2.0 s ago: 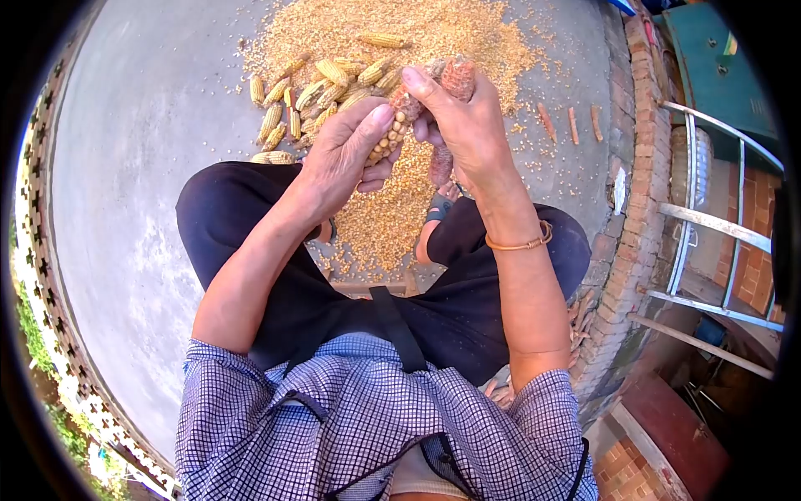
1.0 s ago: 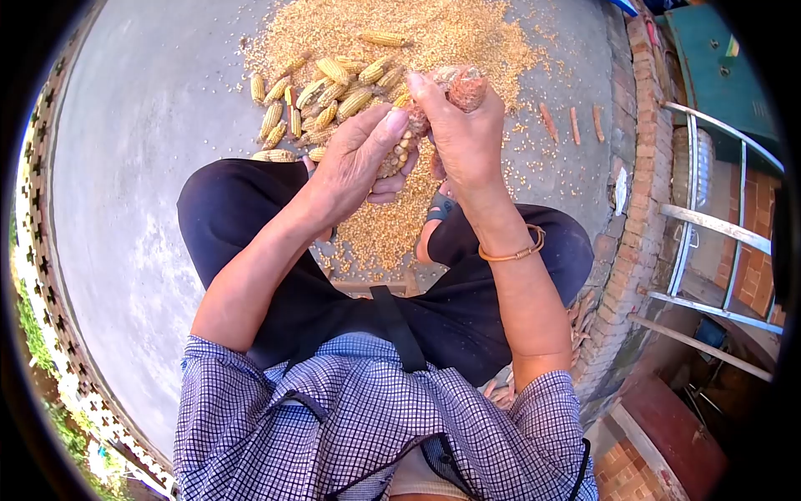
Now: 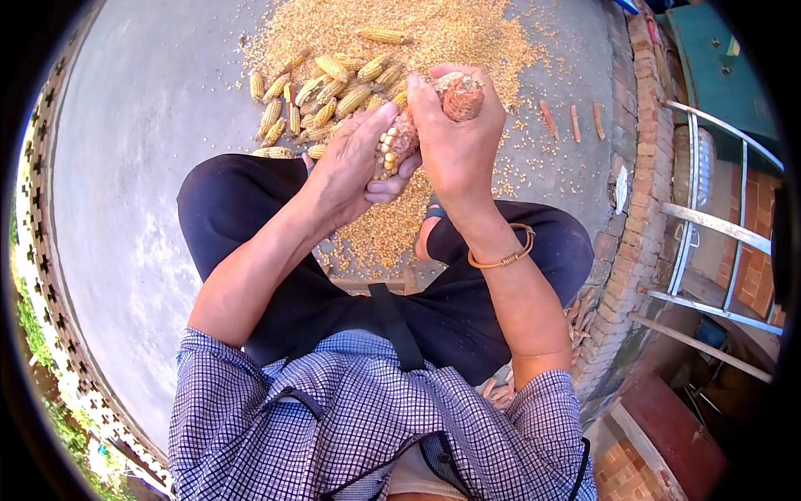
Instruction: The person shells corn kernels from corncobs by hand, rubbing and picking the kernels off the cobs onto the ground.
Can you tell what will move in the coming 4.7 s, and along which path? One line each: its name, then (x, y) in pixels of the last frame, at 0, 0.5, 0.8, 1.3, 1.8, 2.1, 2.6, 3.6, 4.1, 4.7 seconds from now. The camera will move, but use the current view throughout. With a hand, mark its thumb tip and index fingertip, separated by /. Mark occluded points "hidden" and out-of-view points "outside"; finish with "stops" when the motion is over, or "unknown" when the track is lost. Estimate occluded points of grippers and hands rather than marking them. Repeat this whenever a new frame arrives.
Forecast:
partly shelled corncob: (405, 133) (411, 139) (400, 145) (419, 125) (423, 127) (421, 129) (411, 123) (411, 106) (382, 76) (389, 81)
bare reddish corncob: (461, 104) (468, 103) (454, 111) (486, 98) (488, 101) (483, 99) (470, 99) (470, 95) (435, 118) (448, 110)
left hand: (392, 103)/(419, 124) (407, 115)/(424, 141) (395, 113)/(414, 133) (388, 105)/(429, 110) (399, 118)/(429, 112) (400, 109)/(430, 120) (400, 115)/(417, 120) (379, 96)/(416, 105) (365, 93)/(399, 89) (373, 87)/(408, 90)
right hand: (415, 82)/(436, 78) (424, 86)/(441, 76) (417, 90)/(436, 83) (443, 69)/(450, 67) (445, 72)/(456, 70) (437, 77)/(451, 75) (428, 72)/(442, 74) (427, 67)/(452, 47) (386, 112)/(397, 73) (398, 120)/(410, 75)

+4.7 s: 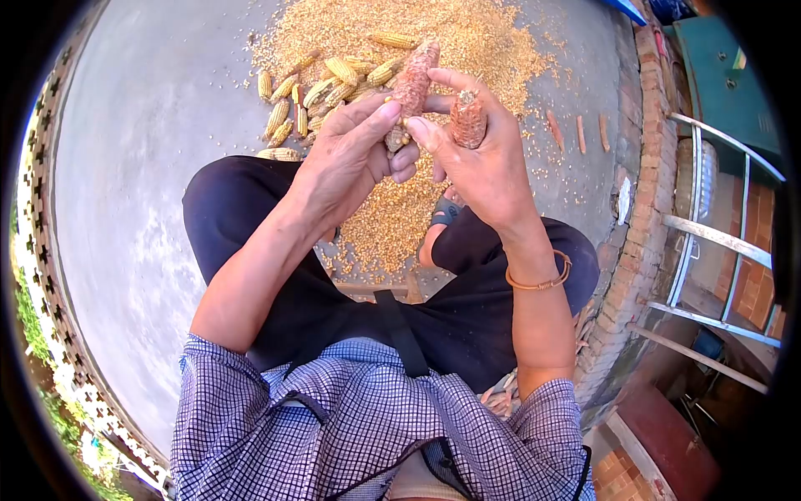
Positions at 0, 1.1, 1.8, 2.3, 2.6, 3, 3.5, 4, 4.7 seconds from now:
partly shelled corncob: (412, 90) (441, 109) (423, 91) (389, 82) (376, 92) (377, 113) (377, 113) (368, 121) (371, 113)
bare reddish corncob: (468, 123) (503, 137) (499, 141) (475, 136) (449, 142) (406, 163) (407, 163) (391, 173) (399, 165)
left hand: (396, 95)/(429, 100) (398, 109)/(442, 125) (398, 106)/(395, 72) (352, 70)/(384, 57) (340, 68)/(385, 63) (353, 78)/(403, 85) (353, 76)/(403, 68) (350, 76)/(399, 75) (347, 65)/(399, 61)
right hand: (419, 130)/(432, 85) (480, 86)/(476, 68) (483, 92)/(477, 74) (428, 124)/(432, 96) (397, 142)/(404, 123) (359, 175)/(367, 142) (355, 172)/(367, 156) (348, 187)/(363, 147) (350, 176)/(363, 153)

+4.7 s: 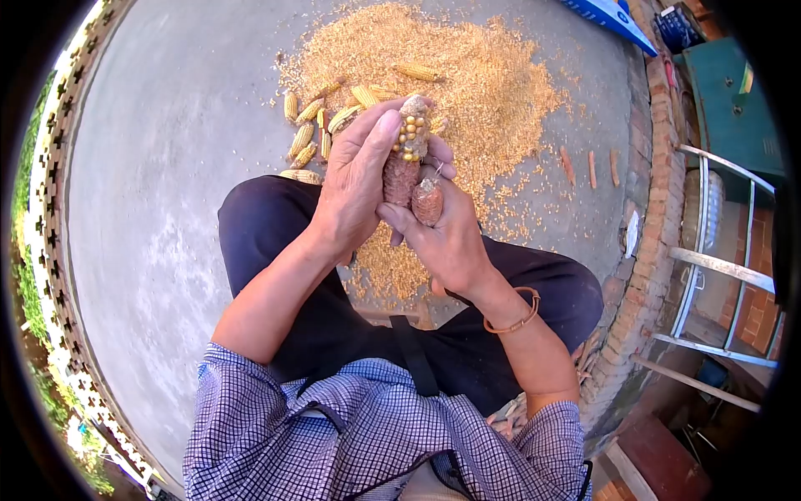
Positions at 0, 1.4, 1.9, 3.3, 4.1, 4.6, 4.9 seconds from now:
bare reddish corncob: (427, 203) (437, 200) (436, 200) (426, 210) (426, 211) (449, 214) (444, 212)
left hand: (389, 111)/(434, 109) (403, 129)/(436, 116) (384, 134)/(413, 119) (386, 126)/(416, 95) (381, 124)/(413, 101) (373, 116)/(413, 94) (388, 125)/(408, 92)
right hand: (383, 211)/(394, 190) (399, 195)/(420, 169) (396, 195)/(419, 151) (393, 210)/(414, 192) (394, 209)/(419, 192) (400, 211)/(406, 210) (398, 211)/(392, 202)

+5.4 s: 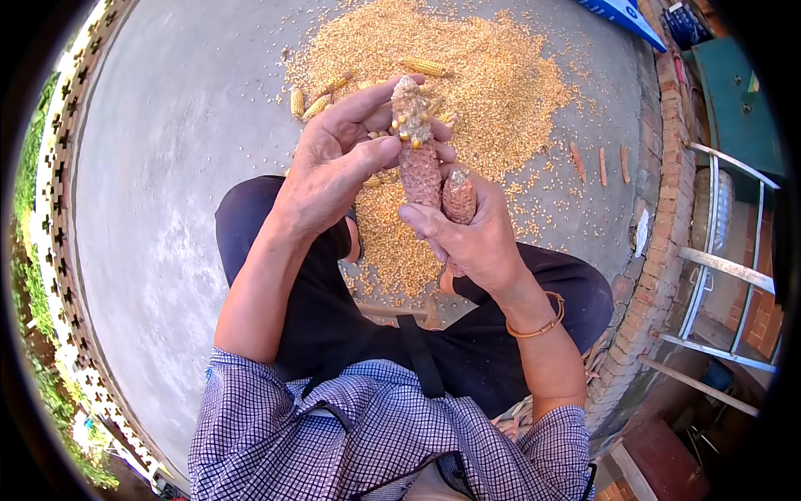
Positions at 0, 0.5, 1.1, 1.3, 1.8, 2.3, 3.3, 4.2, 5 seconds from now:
partly shelled corncob: (417, 148) (416, 146) (416, 152) (422, 150) (412, 160) (416, 159) (398, 157) (407, 155) hidden
bare reddish corncob: (459, 204) (457, 208) (447, 211) (450, 207) (435, 215) (433, 215) (429, 206) (436, 208) hidden
left hand: (409, 141)/(418, 83) (419, 153)/(426, 80) (398, 166)/(421, 85) (418, 154)/(433, 77) (402, 131)/(433, 85) (408, 142)/(432, 80) (373, 146)/(412, 90) (366, 108)/(423, 77) (461, 228)/(474, 211)
right hand: (405, 210)/(408, 176) (402, 212)/(420, 145) (414, 202)/(431, 148) (421, 205)/(440, 182) (424, 204)/(446, 197) (420, 205)/(445, 197) (404, 206)/(424, 184) (408, 208)/(428, 183) (592, 330)/(593, 332)

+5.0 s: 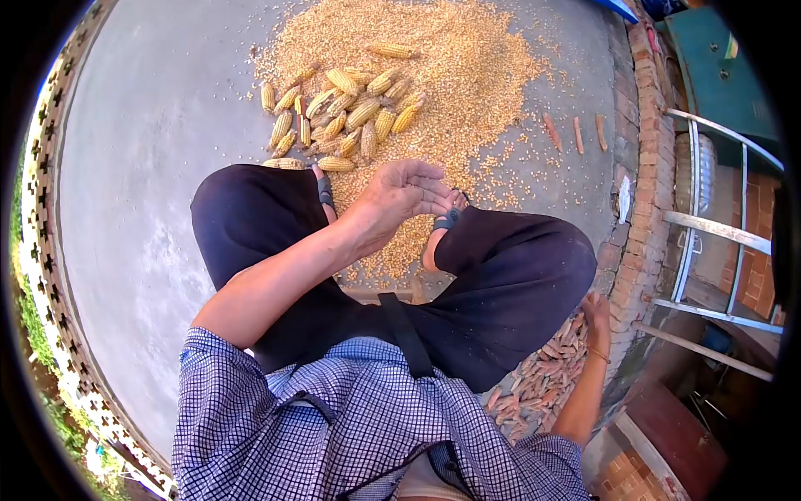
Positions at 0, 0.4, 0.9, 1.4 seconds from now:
left hand: (430, 194)/(442, 177) (452, 179)/(455, 165) (407, 155)/(405, 147) (410, 127)/(413, 115)
right hand: (581, 296)/(582, 297) (569, 361)/(580, 359) (595, 282)/(601, 269) (597, 279)/(602, 270)

